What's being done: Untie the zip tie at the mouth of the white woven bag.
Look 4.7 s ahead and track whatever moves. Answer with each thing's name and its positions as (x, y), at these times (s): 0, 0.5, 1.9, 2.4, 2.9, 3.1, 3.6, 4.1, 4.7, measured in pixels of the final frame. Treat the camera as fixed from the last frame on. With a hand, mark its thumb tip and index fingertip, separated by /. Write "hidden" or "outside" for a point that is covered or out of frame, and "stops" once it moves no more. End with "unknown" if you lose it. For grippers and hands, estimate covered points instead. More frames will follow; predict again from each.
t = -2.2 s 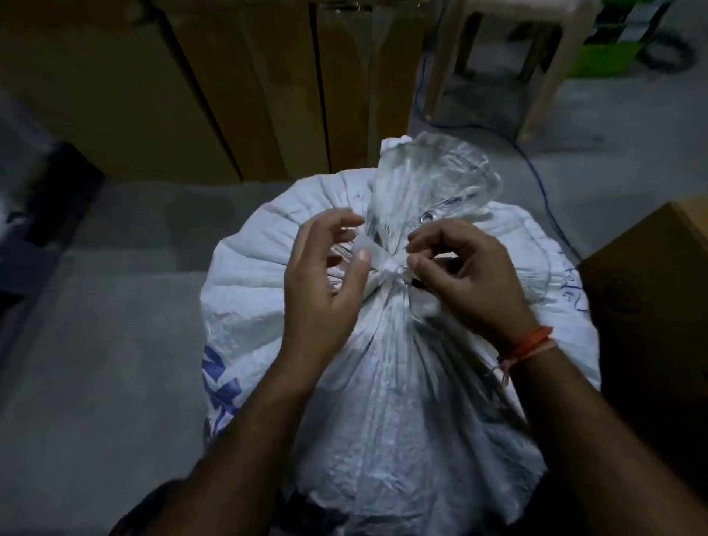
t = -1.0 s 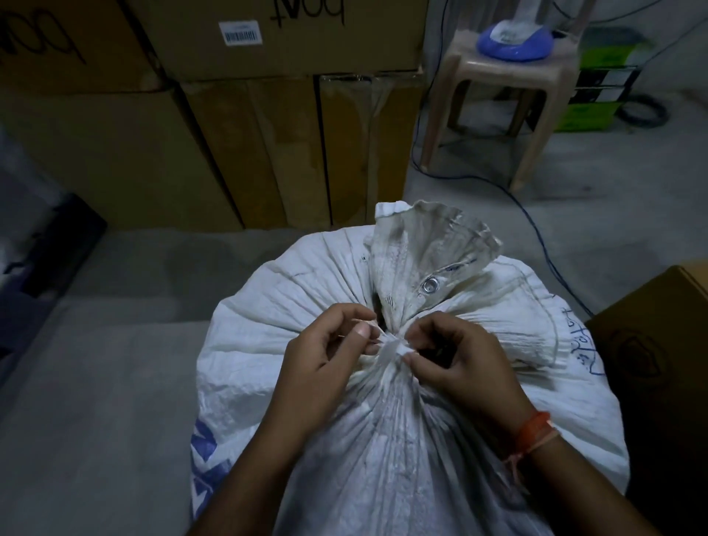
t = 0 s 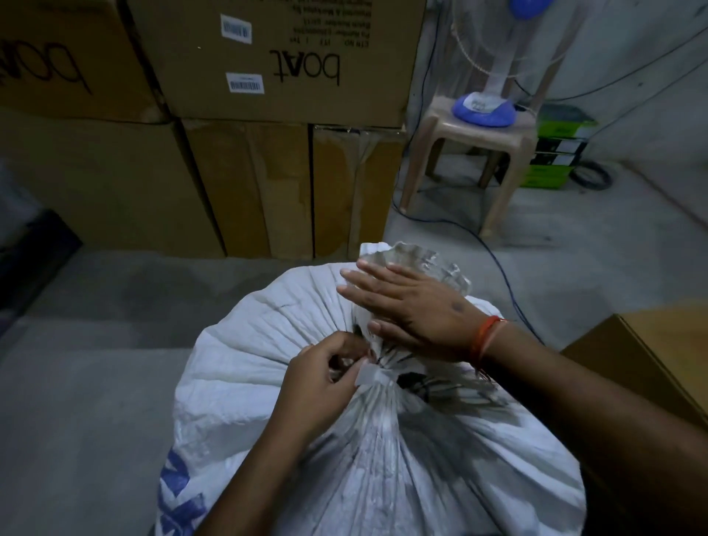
white zip tie: (378, 375) (383, 380) (381, 396) stops
white woven bag: (378, 409) (373, 414) (376, 429) stops
left hand: (368, 360)/(369, 355) (376, 365)/(372, 365) (370, 397)/(375, 395) stops
right hand: (371, 317)/(345, 279) (382, 346)/(366, 319) (383, 408)/(391, 396) stops

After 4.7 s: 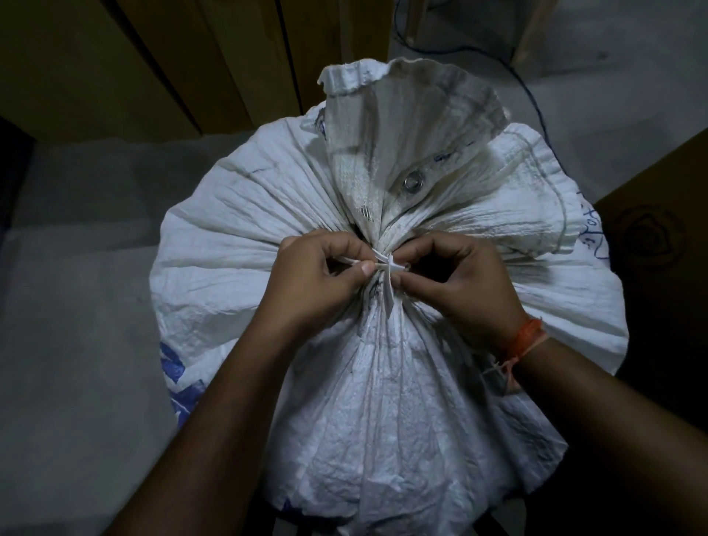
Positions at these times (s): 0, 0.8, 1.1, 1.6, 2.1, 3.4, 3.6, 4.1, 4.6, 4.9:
left hand: (373, 263)/(379, 262) (377, 265)/(381, 263) (369, 264)/(374, 259) (377, 264)/(380, 264) (373, 261)/(375, 257) (362, 257)/(364, 255) (362, 262)/(364, 262) (371, 262)/(375, 261) stops

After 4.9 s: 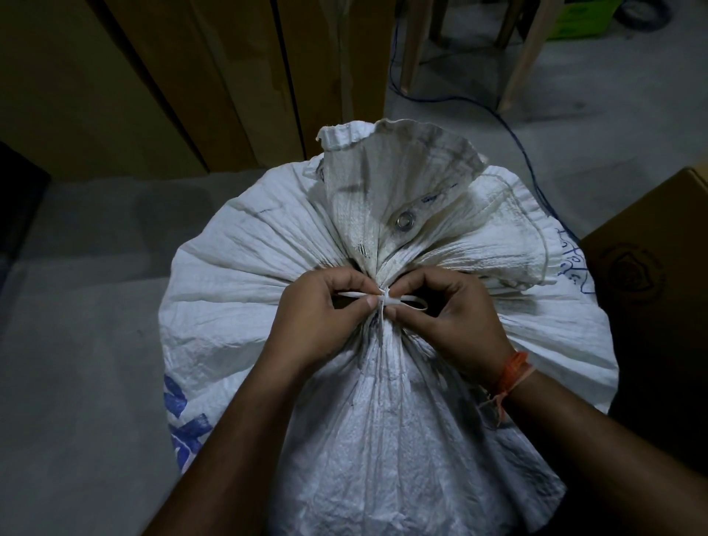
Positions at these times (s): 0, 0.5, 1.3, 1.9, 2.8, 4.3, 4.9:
right hand: (384, 306)/(393, 298) (384, 307)/(393, 298) (386, 310)/(392, 298) (385, 309)/(392, 298) (386, 308)/(391, 297) (383, 309)/(386, 294) (392, 318)/(406, 314)

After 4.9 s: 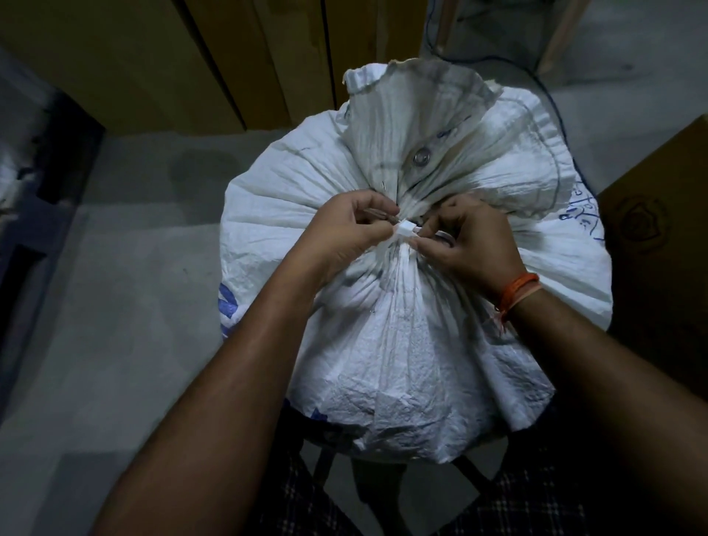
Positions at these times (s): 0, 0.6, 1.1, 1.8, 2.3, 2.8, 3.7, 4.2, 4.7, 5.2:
left hand: (386, 231)/(394, 216) (382, 229)/(394, 223) (395, 226)/(393, 224) (399, 228)/(400, 224) (395, 229)/(396, 224) (399, 224)/(400, 219) stops
right hand: (411, 240)/(423, 238) (442, 273)/(446, 268) (425, 235)/(429, 234) (425, 233)/(431, 235) (412, 230)/(417, 230) (419, 228)/(423, 227) (427, 230)/(433, 228) (423, 227)/(430, 227) (420, 225)/(428, 229) (417, 226)/(423, 226)

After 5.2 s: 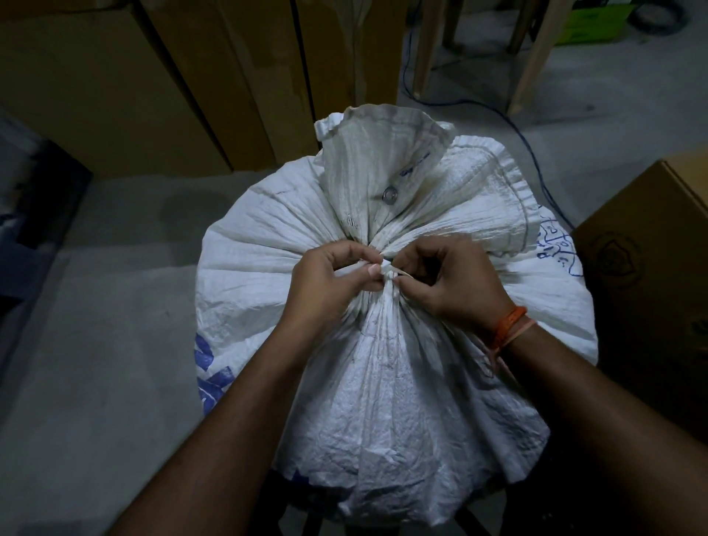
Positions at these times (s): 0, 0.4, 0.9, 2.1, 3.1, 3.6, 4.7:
right hand: (394, 273)/(401, 274) (403, 273)/(402, 274) (396, 273)/(407, 275) (403, 274)/(401, 271) (421, 273)/(422, 270) (413, 268)/(416, 265) (399, 266)/(400, 266)

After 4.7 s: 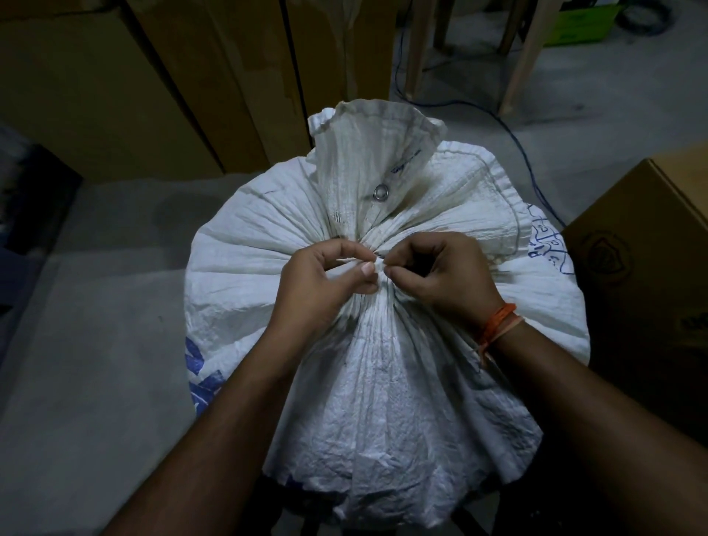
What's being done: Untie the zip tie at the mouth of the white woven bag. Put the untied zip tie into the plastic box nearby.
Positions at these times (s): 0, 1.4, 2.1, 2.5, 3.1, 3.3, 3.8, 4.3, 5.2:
white zip tie: (381, 265) (390, 275) (555, 335) (667, 410) outside outside outside outside outside
left hand: (373, 264)/(374, 261) (357, 274)/(360, 269) (412, 357)/(423, 336) (513, 363)/(528, 354) outside outside outside outside outside
right hand: (391, 267)/(392, 267) (421, 269)/(419, 259) (593, 398)/(597, 407) (699, 502)/outside outside outside outside outside outside

